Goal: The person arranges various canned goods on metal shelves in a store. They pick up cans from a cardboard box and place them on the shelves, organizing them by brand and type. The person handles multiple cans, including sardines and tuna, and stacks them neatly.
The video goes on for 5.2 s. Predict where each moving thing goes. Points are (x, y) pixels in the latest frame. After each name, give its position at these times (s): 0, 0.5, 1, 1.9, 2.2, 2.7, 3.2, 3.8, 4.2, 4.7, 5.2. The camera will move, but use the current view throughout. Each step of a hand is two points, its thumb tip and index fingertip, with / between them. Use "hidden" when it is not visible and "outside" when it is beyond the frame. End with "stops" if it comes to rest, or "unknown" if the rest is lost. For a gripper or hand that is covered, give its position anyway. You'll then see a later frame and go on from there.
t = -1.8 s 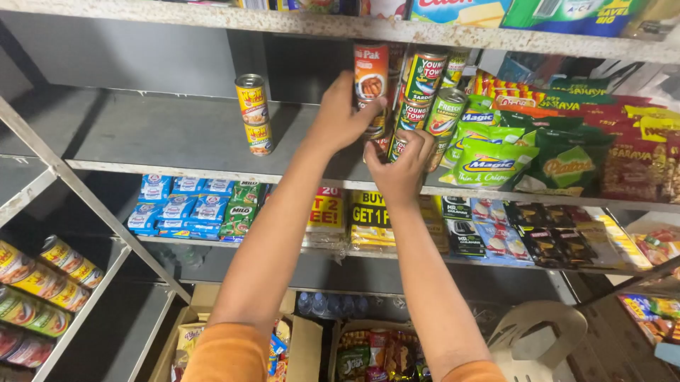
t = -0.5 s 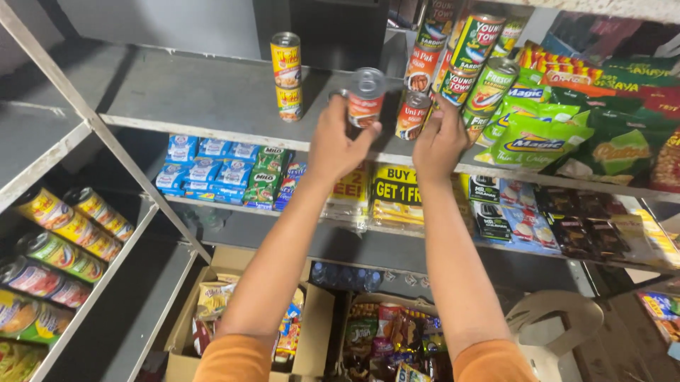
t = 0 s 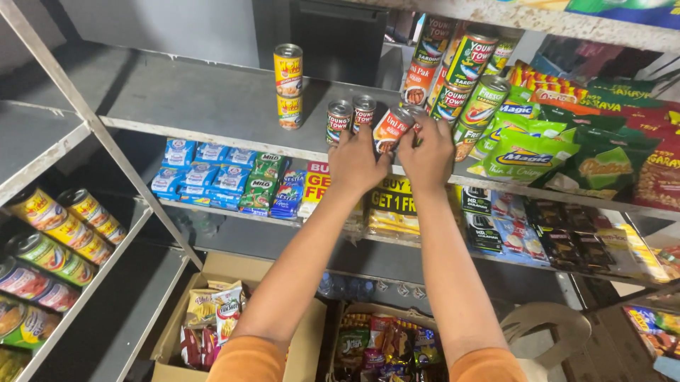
orange Uni-Pak squid can: (391, 127) (382, 136) (365, 90) (397, 98) (397, 96) (401, 104) (402, 104) (400, 104) (400, 106) stops
orange Uni-Pak squid can: (414, 120) (409, 127) (387, 144) (386, 148) (388, 147) (395, 140) (407, 136) (400, 143) (384, 150) (377, 155) (381, 156)
orange Uni-Pak squid can: (419, 82) (419, 82) (419, 82) (419, 82) (419, 82) (419, 82) (439, 73) (386, 73) (323, 100) (289, 130) (299, 138)
green Young's Town sardine can: (435, 39) (435, 39) (435, 39) (435, 39) (435, 39) (435, 39) (439, 36) (375, 32) (322, 49) (296, 76) (301, 89)
left hand: (387, 157)/(366, 134) (384, 155)/(369, 126) (377, 108)/(355, 81) (399, 123)/(383, 89) (398, 121)/(383, 88) (420, 37)/(402, 19) (439, 63)/(429, 45) (376, 52)/(374, 38) (325, 69)/(318, 54) (301, 104)/(294, 81) (310, 116)/(302, 96)
right hand: (414, 129)/(418, 116) (400, 136)/(409, 128) (383, 143)/(408, 110) (383, 139)/(398, 119) (389, 132)/(401, 122) (389, 129)/(403, 121) (391, 128)/(406, 124) (389, 130)/(401, 123) (387, 132)/(403, 130) stops

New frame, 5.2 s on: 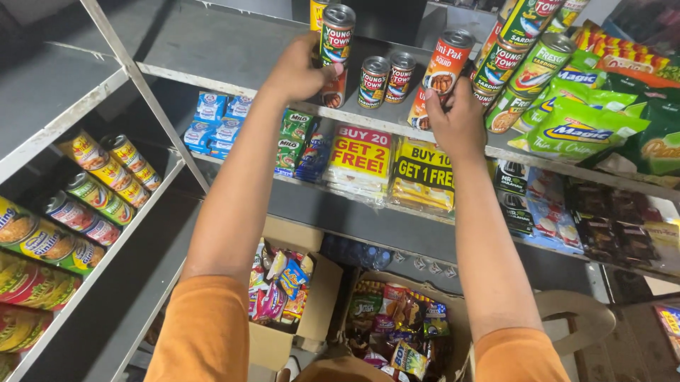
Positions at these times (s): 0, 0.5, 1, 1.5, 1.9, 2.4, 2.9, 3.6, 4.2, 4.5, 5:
orange Uni-Pak squid can: (447, 64) (448, 60) (447, 58) (449, 59) (447, 59) (450, 59) (448, 63) (448, 66) (239, 88) (7, 134) outside
orange Uni-Pak squid can: (424, 108) (425, 105) (424, 106) (425, 107) (424, 106) (426, 106) (426, 108) (421, 104) (240, 126) (51, 171) outside
orange Uni-Pak squid can: (334, 87) hidden hidden hidden (335, 72) (346, 68) outside (480, 4) (195, 17) outside outside
green Young's Town sardine can: (337, 35) (365, 27) (384, 34) (383, 35) (384, 34) (384, 34) (384, 34) (384, 34) (384, 34) hidden hidden
left hand: (342, 70)/(334, 47) (372, 57)/(343, 22) (379, 70)/(359, 39) (375, 73)/(361, 38) (344, 87)/(328, 46) (360, 87)/(334, 51) (469, 29)/outside (485, 43)/outside (265, 64)/outside (1, 83)/outside outside
right hand: (429, 92)/(445, 89) (430, 89)/(445, 86) (428, 89)/(444, 89) (429, 90)/(445, 88) (428, 89)/(446, 87) (431, 89)/(449, 82) (427, 90)/(443, 86) (420, 91)/(441, 72) (229, 114)/(252, 76) (53, 155)/(52, 116) outside

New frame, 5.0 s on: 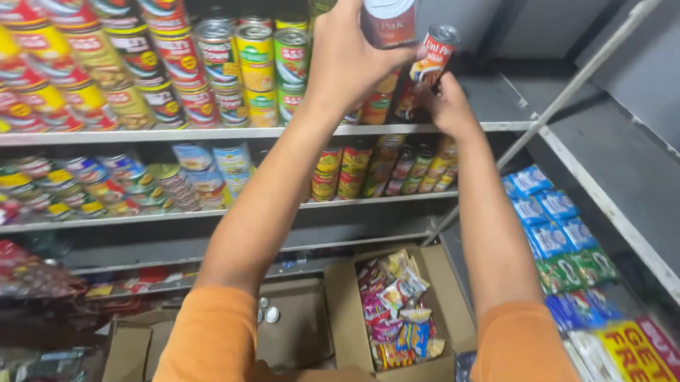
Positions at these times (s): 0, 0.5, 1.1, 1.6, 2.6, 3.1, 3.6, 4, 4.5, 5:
orange Uni-Pak squid can: (432, 57) (418, 64) (416, 62) (413, 62) (408, 63) (418, 69) stops
orange Uni-Pak squid can: (411, 101) (408, 107) (407, 106) (408, 106) (403, 105) (419, 113) (419, 113) (415, 106) (407, 100) (406, 105)
orange Uni-Pak squid can: (390, 21) (383, 33) (395, 35) (395, 27) outside (441, 16) (469, 22) (452, 19) (430, 4) (428, 9)
left hand: (419, 49)/outside (420, 61)/(379, 32) (434, 64)/(395, 35) (430, 54)/(394, 25) (454, 31)/outside (469, 52)/outside (433, 59)/(420, 36) (417, 109)/(405, 106) (410, 118)/(400, 115) (408, 119)/(395, 118)
right hand: (418, 96)/(419, 85) (409, 93)/(410, 88) (418, 75)/(414, 68) (407, 91)/(413, 68) (402, 90)/(405, 76) (452, 82)/(458, 57) (474, 29)/(472, 16) (455, 27)/(449, 11) (434, 8)/(424, 6) (422, 32)/(423, 5)

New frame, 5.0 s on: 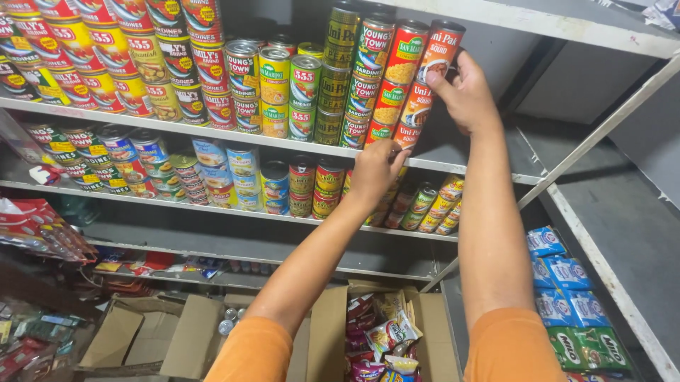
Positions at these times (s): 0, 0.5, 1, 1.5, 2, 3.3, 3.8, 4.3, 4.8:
left hand: (407, 152)/(396, 149) (407, 152)/(395, 147) (405, 152)/(393, 149) (404, 154)/(392, 152) (458, 177)/(444, 174) outside outside outside outside
right hand: (429, 73)/(435, 49) (421, 82)/(434, 56) (452, 94)/(418, 83) (439, 102)/(406, 94) (479, 149)/(478, 135) outside outside outside outside

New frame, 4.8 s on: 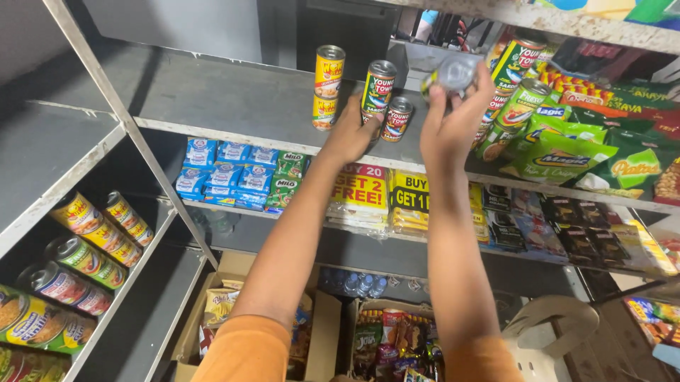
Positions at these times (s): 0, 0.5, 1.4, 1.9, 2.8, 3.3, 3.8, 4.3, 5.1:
green Young's Town sardine can: (378, 87) (380, 94) (377, 97) (230, 145) outside outside outside outside outside
green Young's Town sardine can: (372, 120) (372, 123) (372, 129) (237, 184) outside outside outside outside outside
green Young's Town sardine can: (450, 77) (400, 44) (391, 42) (222, 91) outside hidden outside outside outside
left hand: (380, 113)/(364, 89) (382, 119)/(370, 102) (387, 125)/(373, 97) (260, 185)/(225, 162) outside outside outside outside outside
right hand: (435, 87)/(473, 63) (402, 38)/(413, 18) (402, 63)/(383, 57) (247, 122)/(222, 113) outside outside outside outside outside

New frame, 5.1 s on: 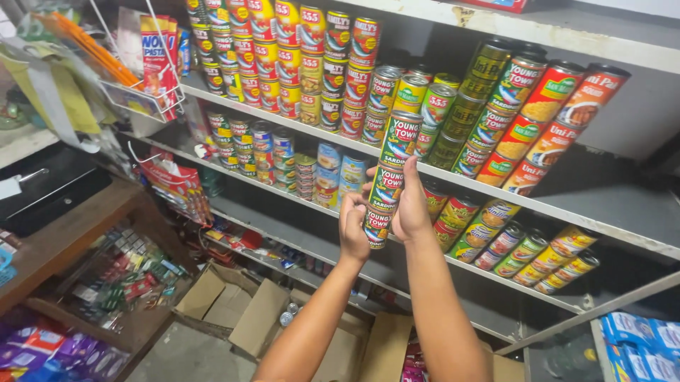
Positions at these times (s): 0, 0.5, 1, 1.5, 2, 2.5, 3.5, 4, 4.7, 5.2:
green Young's Town sardine can: (387, 187) (381, 186) (360, 186) (320, 191) (315, 195) (362, 189) outside outside outside outside
green Young's Town sardine can: (376, 227) (374, 226) (356, 228) (320, 235) (316, 237) (357, 232) (625, 232) (665, 203) (674, 219) outside
green Young's Town sardine can: (401, 140) (394, 138) (366, 136) (320, 139) (313, 144) (369, 137) outside outside outside outside
left hand: (361, 206)/(368, 203) (354, 208)/(354, 198) (332, 208)/(335, 195) (296, 211)/(296, 204) (297, 212)/(294, 205) (338, 205)/(337, 197) (617, 239)/(594, 217) (655, 212)/(646, 188) (650, 224)/(646, 200) outside
right hand: (417, 159)/(383, 163) (412, 158)/(373, 167) (387, 154)/(351, 167) (341, 155)/(308, 172) (334, 159)/(302, 175) (387, 155)/(353, 162) outside/(674, 177) outside outside outside

